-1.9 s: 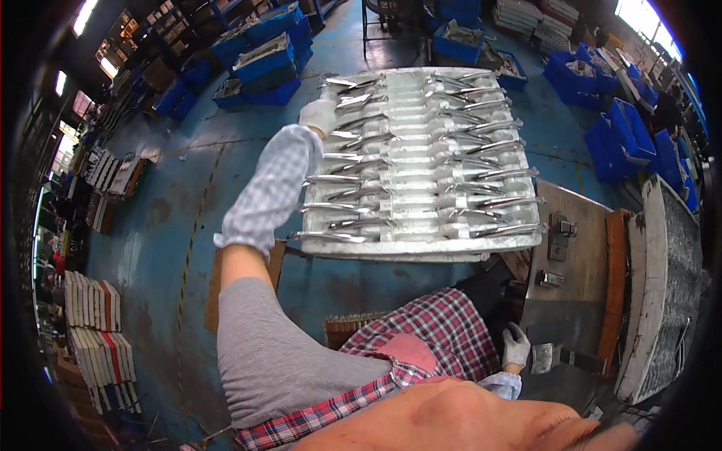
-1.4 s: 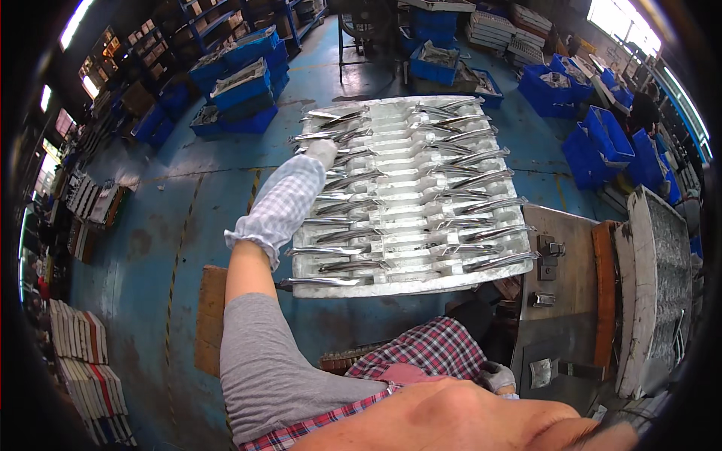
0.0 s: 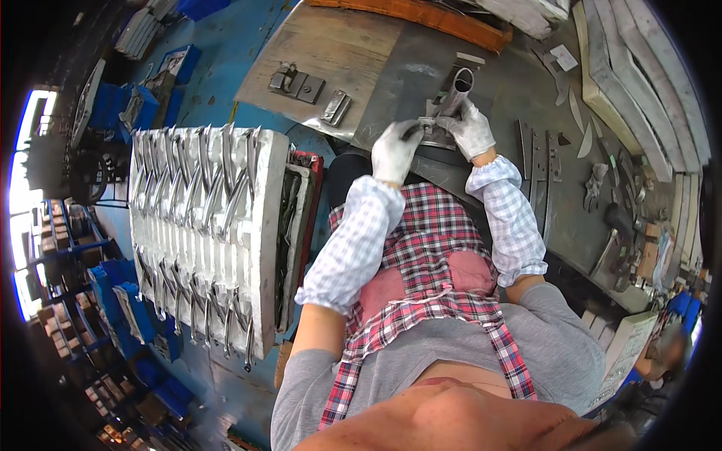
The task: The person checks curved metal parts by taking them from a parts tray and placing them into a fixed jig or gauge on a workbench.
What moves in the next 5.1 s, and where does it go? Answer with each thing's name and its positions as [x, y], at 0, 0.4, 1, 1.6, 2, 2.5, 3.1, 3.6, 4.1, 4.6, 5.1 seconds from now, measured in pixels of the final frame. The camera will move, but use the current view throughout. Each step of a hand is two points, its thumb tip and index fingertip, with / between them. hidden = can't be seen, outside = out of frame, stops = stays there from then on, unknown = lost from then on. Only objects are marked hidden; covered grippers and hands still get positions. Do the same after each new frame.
curved shiny metal tube part: [452, 101] [446, 104] [447, 117] [137, 280] [145, 268] [154, 271] stops
curved shiny metal tube part: [152, 304] [152, 304] [152, 304] [152, 304] [155, 292] [159, 279] [240, 256] [466, 106] [449, 107] [445, 109] [355, 173]
left hand: [419, 136]/[413, 128] [428, 134]/[415, 129] [425, 134]/[421, 128] [151, 265]/[135, 260] [157, 264]/[149, 254] [156, 279]/[154, 274] [239, 271]/[230, 257] [407, 185]/[405, 181] [428, 133]/[417, 129] [426, 135]/[413, 132] [368, 182]/[350, 167]
right hand: [447, 121]/[449, 110] [447, 145]/[453, 134] [449, 128]/[452, 115] [389, 156]/[382, 148] [382, 166]/[373, 160] [383, 187]/[377, 181] [346, 209]/[334, 196] [444, 116]/[449, 108] [454, 140]/[458, 128] [447, 139]/[452, 131] [373, 187]/[365, 173]

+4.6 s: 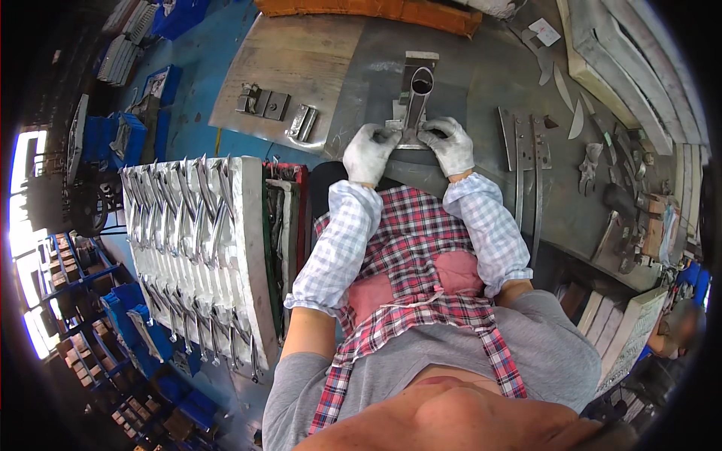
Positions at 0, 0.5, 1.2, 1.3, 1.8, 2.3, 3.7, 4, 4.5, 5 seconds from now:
curved shiny metal tube part: [416, 105] [307, 209] [167, 300] [167, 301] hidden hidden hidden hidden hidden hidden
curved shiny metal tube part: [150, 293] [150, 293] [150, 293] [150, 293] [151, 293] [144, 292] [421, 97] [415, 100] [414, 103] [415, 106]
left hand: [399, 136]/[386, 134] [334, 200]/[317, 186] [169, 303]/[168, 298] [168, 304]/[168, 298] [162, 295]/[161, 291] [151, 289]/[148, 281] [383, 145]/[380, 136] [400, 133]/[388, 128] stops
right hand: [422, 137]/[427, 128] [348, 198]/[339, 185] [385, 175]/[380, 166] [388, 174]/[383, 166] [390, 176]/[388, 166] [391, 187]/[389, 177] [402, 118]/[413, 107] [430, 133]/[433, 118] [421, 143]/[427, 130] [426, 127]/[427, 113]

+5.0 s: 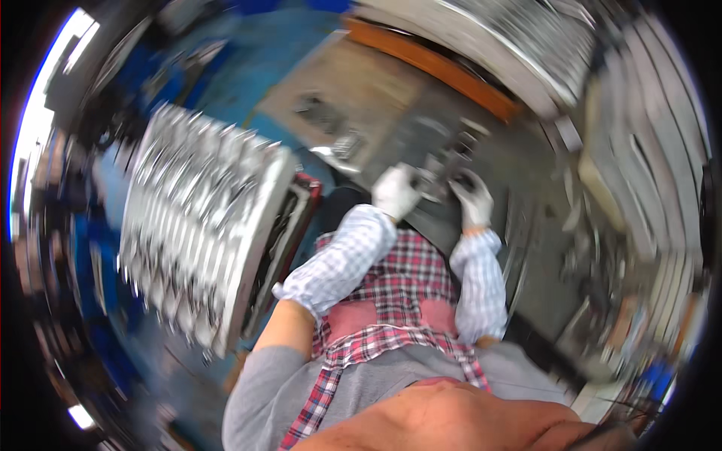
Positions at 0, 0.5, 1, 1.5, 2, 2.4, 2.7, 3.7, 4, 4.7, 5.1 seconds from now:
curved shiny metal tube part: [449, 165] [189, 244] [131, 236] stops
curved shiny metal tube part: [126, 251] [126, 251] [126, 251] [126, 251] [127, 251] [99, 256] [312, 237] [449, 164] [447, 162] [444, 163] [416, 162]
left hand: [426, 185]/[416, 178] [213, 251]/[200, 226] [134, 233]/[135, 230] [137, 234]/[138, 233] [125, 254]/[125, 253] [99, 270]/[100, 271] [280, 273]/[278, 262] [426, 181]/[420, 172] [425, 183]/[413, 177] [424, 186]/[413, 181] [407, 184]/[399, 170]
right hand: [450, 185]/[454, 174] [351, 205]/[339, 190] [378, 206]/[368, 192] [348, 218]/[336, 211] [375, 233]/[366, 229] [368, 229]/[361, 224] [310, 258]/[304, 240] [452, 184]/[457, 173] [444, 198]/[446, 193] [446, 194]/[451, 186] [404, 186]/[408, 170]

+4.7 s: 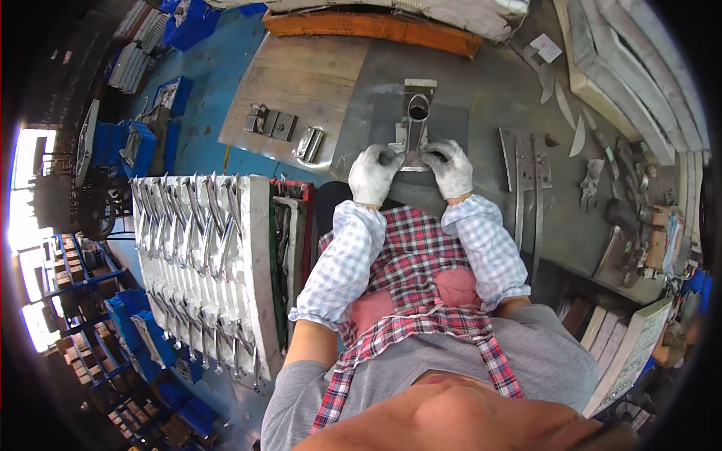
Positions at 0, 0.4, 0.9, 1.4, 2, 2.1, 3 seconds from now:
white foam parts tray: [203, 274] [203, 274] [203, 274] [203, 274] [203, 274] [205, 273] [211, 261]
curved shiny metal tube part: [416, 126] [380, 140] [156, 321] [160, 304] [156, 322] stops
left hand: [402, 158]/[390, 156] [375, 168]/[364, 155] [165, 326]/[161, 325] [155, 300]/[152, 295] [190, 353]/[194, 346] [211, 361]/[218, 348] [241, 344]/[230, 338]
right hand: [428, 158]/[430, 149] [379, 167]/[378, 149] [368, 207]/[364, 200] [388, 216]/[388, 204] [309, 184]/[306, 165] [285, 175]/[281, 154] [250, 171]/[250, 167]

